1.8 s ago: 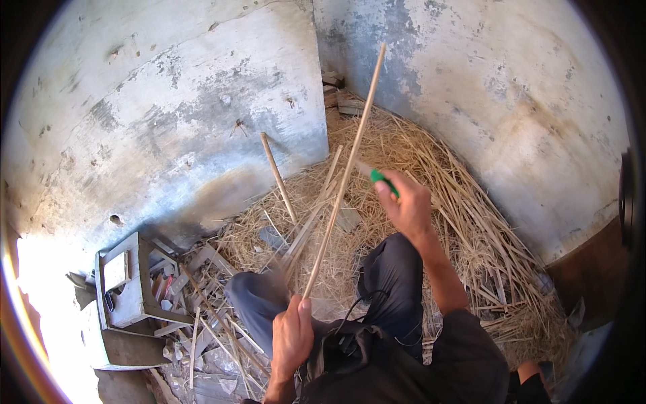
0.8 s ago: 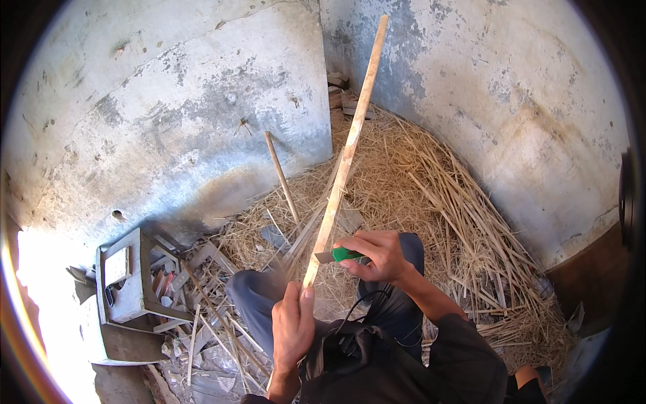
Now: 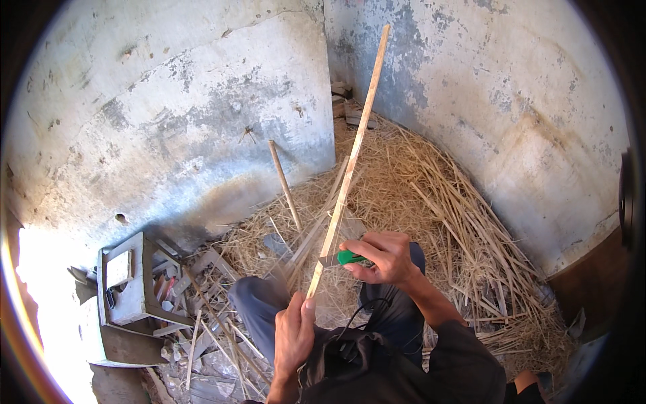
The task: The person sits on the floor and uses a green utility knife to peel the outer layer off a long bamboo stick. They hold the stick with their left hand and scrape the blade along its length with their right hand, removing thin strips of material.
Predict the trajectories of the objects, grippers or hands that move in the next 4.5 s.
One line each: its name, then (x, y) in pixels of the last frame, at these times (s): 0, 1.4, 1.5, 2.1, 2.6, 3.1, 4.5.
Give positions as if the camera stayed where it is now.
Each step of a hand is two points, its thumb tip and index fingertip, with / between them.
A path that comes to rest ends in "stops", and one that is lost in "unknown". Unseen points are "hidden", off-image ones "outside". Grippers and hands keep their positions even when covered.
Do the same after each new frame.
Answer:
long split bamboo stick: (344, 189) (345, 193) (346, 195) (339, 195) (351, 196) (345, 201) (314, 211)
green utility knife: (346, 258) (347, 256) (350, 249) (354, 259) (345, 266) (345, 262) (362, 202)
left hand: (308, 298)/(307, 311) (310, 297)/(310, 311) (312, 300)/(309, 309) (309, 299)/(302, 309) (318, 301)/(311, 309) (310, 309)/(308, 315) (283, 315)/(297, 337)
right hand: (344, 264)/(346, 245) (343, 263)/(345, 246) (351, 250)/(353, 234) (348, 266)/(351, 251) (340, 274)/(345, 257) (342, 267)/(347, 253) (346, 208)/(335, 202)

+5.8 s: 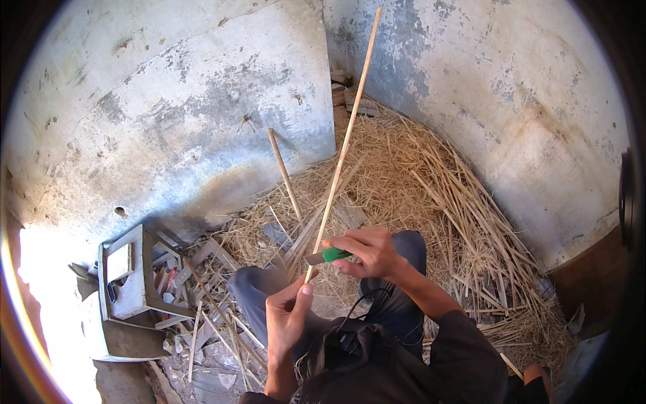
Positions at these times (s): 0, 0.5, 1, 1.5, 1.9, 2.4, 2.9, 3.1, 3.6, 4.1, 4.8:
long split bamboo stick: (337, 177) (345, 188) (336, 181) (340, 196) (335, 194) (339, 183) (345, 205) (363, 225) (323, 227) (313, 218) (332, 184)
green utility knife: (333, 255) (368, 210) (334, 256) (364, 203) (346, 240) (341, 250) (379, 176) (411, 137) (363, 197) (363, 205) (336, 253)
left hand: (310, 285)/(312, 272) (311, 294)/(316, 283) (313, 288)/(316, 275) (312, 295)/(316, 287) (310, 295)/(308, 284) (315, 291)/(312, 278) (314, 310)/(315, 301) (314, 324)/(313, 313) (305, 295)/(295, 285) (300, 285)/(293, 277) (311, 283)/(315, 270)
right hand: (332, 263)/(329, 243) (359, 220)/(358, 205) (334, 263)/(330, 246) (361, 208)/(360, 192) (344, 247)/(344, 232) (342, 251)/(342, 235) (378, 173)/(377, 163) (407, 141)/(400, 141) (362, 205)/(367, 197) (358, 211)/(360, 205) (336, 260)/(332, 241)

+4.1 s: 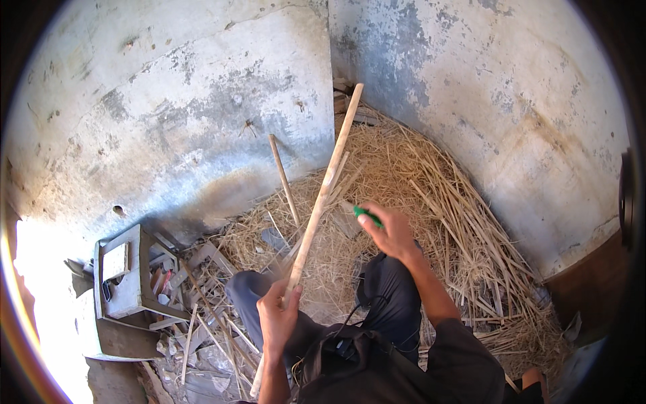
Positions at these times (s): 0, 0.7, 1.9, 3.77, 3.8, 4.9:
long split bamboo stick: (313, 224) (334, 191) (347, 189) (360, 230) (361, 233) (354, 199)
green utility knife: (363, 213) (336, 260) (337, 271) (415, 146) (417, 143) (379, 199)
left hand: (299, 290)/(291, 282) (310, 289)/(314, 276) (316, 298)/(309, 280) (311, 332)/(310, 321) (313, 335)/(311, 323) (316, 289)/(321, 288)
right hand: (359, 218)/(360, 212) (336, 266)/(333, 247) (337, 278)/(338, 261) (403, 152)/(403, 155) (409, 146)/(407, 149) (357, 210)/(353, 203)

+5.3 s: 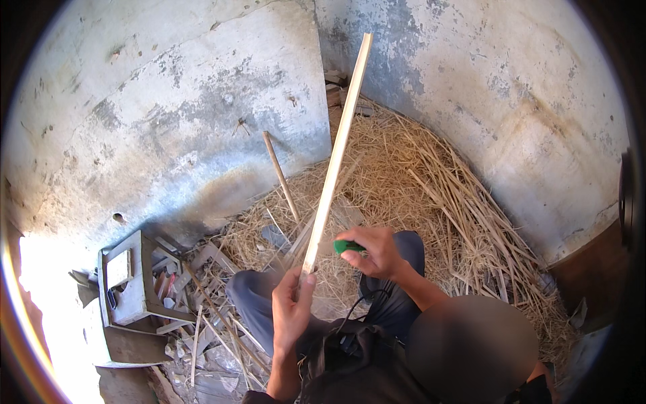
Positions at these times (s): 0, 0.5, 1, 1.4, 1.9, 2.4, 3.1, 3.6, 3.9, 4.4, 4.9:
long split bamboo stick: (331, 178) (331, 164) (327, 166) (328, 169) (330, 197) (326, 162) (326, 170) (331, 190) (319, 176) (336, 173) (347, 176)
green utility knife: (344, 245) (332, 260) (328, 259) (329, 256) (394, 175) (329, 268) (327, 266) (397, 176) (342, 246) (336, 260) (344, 252)
left hand: (312, 278)/(312, 269) (308, 274)/(317, 269) (307, 274)/(307, 270) (305, 273)/(305, 272) (305, 292)/(300, 290) (311, 281)/(305, 270) (306, 281)/(304, 276) (302, 295)/(300, 294) (299, 284)/(298, 285) (310, 287)/(308, 284) (317, 290)/(312, 285)
right hand: (342, 255)/(340, 240) (329, 269)/(329, 249) (328, 266)/(329, 248) (328, 263)/(330, 245) (391, 175)/(390, 168) (326, 275)/(327, 260) (326, 273)/(327, 256) (385, 180)/(388, 177) (339, 253)/(340, 239) (332, 266)/(334, 250) (339, 259)/(342, 243)

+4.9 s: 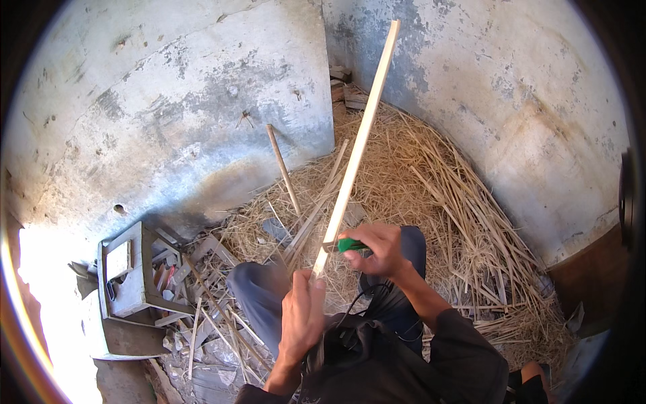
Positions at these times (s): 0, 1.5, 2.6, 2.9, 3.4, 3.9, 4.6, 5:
long split bamboo stick: (352, 169) (325, 192) (332, 157) (331, 156) (328, 172) (333, 162) (328, 168) (341, 195)
green utility knife: (347, 244) (388, 194) (332, 255) (332, 254) (365, 224) (333, 258) (332, 258) (394, 166)
left hand: (319, 282)/(315, 277) (302, 288)/(295, 287) (308, 278)/(304, 277) (308, 278)/(306, 276) (314, 286)/(305, 285) (315, 282)/(307, 280) (309, 288)/(305, 291) (312, 308)/(307, 309)
right hand: (342, 252)/(346, 236) (390, 207)/(397, 200) (327, 265)/(323, 240) (330, 261)/(326, 237) (357, 230)/(355, 216) (330, 265)/(330, 246) (329, 264)/(329, 245) (388, 166)/(383, 161)

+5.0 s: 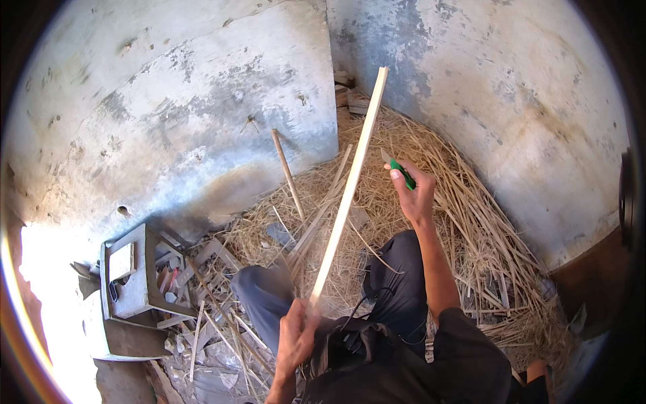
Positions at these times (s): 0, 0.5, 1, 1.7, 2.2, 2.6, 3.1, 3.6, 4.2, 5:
long split bamboo stick: (346, 199) (326, 175) (338, 171) (339, 176) (340, 197) (333, 206) (313, 211) (304, 211) (304, 210) (300, 232)
green utility knife: (399, 171) (356, 241) (343, 248) (344, 246) (368, 194) (374, 148) (351, 115) (374, 130) (367, 125) (363, 125)
left hand: (317, 311)/(312, 312) (310, 290)/(309, 299) (318, 286)/(314, 293) (316, 289)/(312, 293) (314, 303)/(311, 309) (311, 308)/(309, 317) (300, 309)/(303, 320) (287, 295)/(279, 301) (292, 286)/(284, 290) (274, 306)/(267, 309)
right hand: (393, 171)/(388, 166) (349, 249)/(345, 234) (338, 256)/(337, 237) (341, 253)/(340, 233) (363, 195)/(367, 183) (363, 152)/(366, 148) (342, 117)/(350, 116) (379, 112)/(359, 121) (350, 125)/(349, 112) (357, 128)/(357, 118)

